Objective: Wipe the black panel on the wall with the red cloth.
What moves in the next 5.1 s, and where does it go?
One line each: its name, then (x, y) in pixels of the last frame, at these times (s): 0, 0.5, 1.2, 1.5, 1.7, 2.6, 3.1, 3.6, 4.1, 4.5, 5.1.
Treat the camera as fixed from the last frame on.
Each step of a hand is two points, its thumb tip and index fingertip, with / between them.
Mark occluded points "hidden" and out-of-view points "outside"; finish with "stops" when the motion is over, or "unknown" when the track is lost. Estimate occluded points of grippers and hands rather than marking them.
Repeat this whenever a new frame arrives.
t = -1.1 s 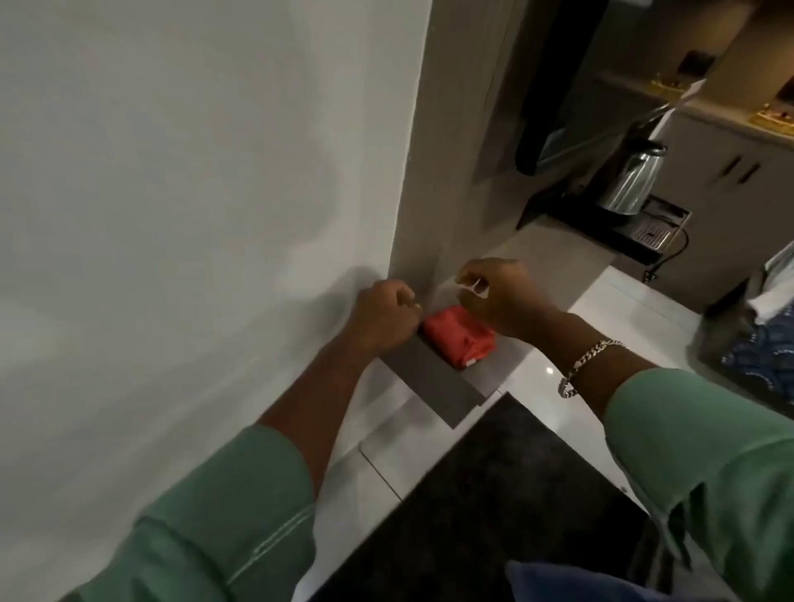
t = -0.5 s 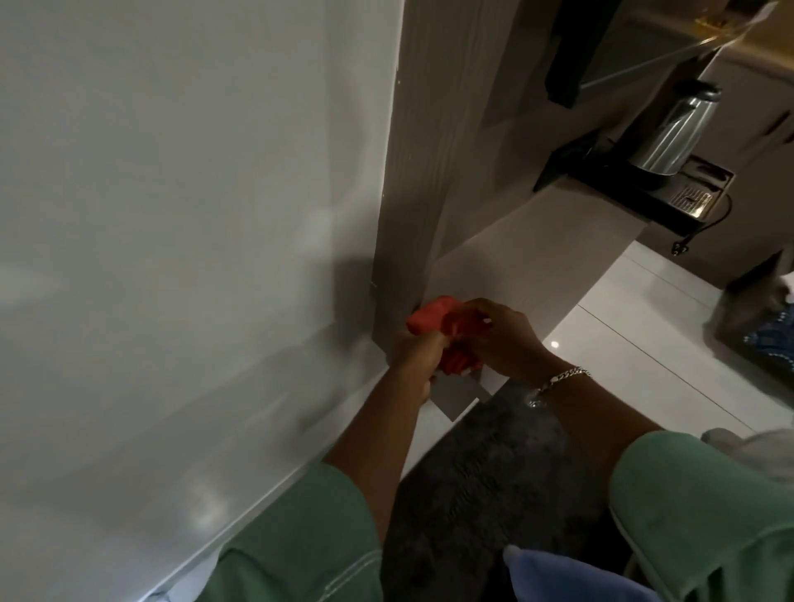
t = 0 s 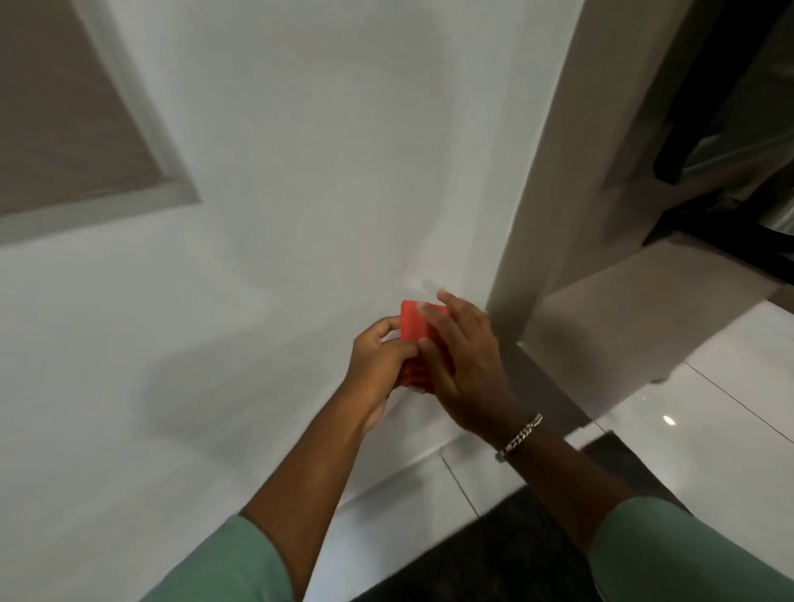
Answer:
red cloth: (419, 340) outside hidden hidden hidden hidden hidden hidden outside outside hidden
left hand: (411, 351)/(417, 329) outside unknown
right hand: (420, 338)/(417, 308) outside outside outside unknown

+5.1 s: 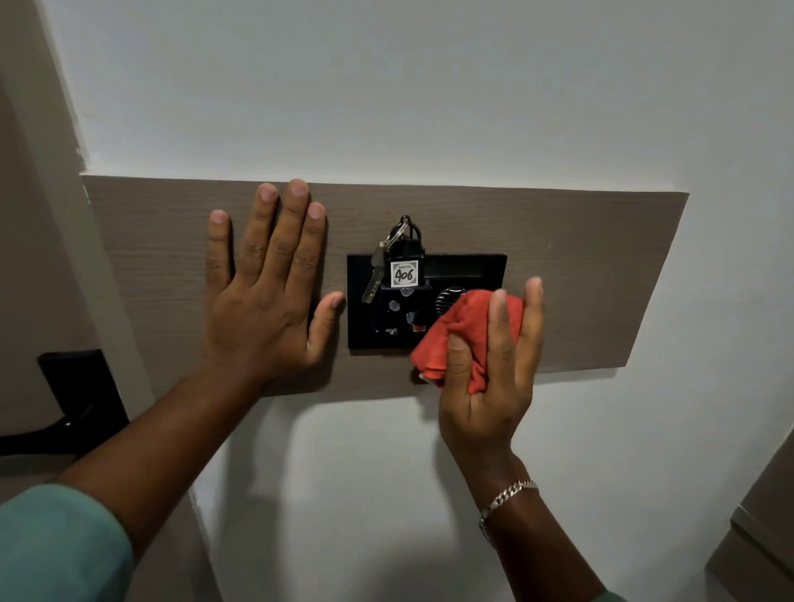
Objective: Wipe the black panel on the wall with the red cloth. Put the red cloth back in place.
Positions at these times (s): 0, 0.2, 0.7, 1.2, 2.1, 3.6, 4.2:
red cloth: (469, 338) (401, 308) (400, 313) (400, 326) (467, 329) outside outside
left hand: (334, 281)/(304, 198) (331, 280)/(306, 198) (329, 280)/(302, 198) (329, 280)/(302, 197) (325, 281)/(298, 199) outside/(782, 519) outside
right hand: (458, 333)/(496, 292) (384, 308)/(413, 256) (369, 310)/(400, 256) (366, 324)/(392, 268) (446, 334)/(468, 278) outside outside

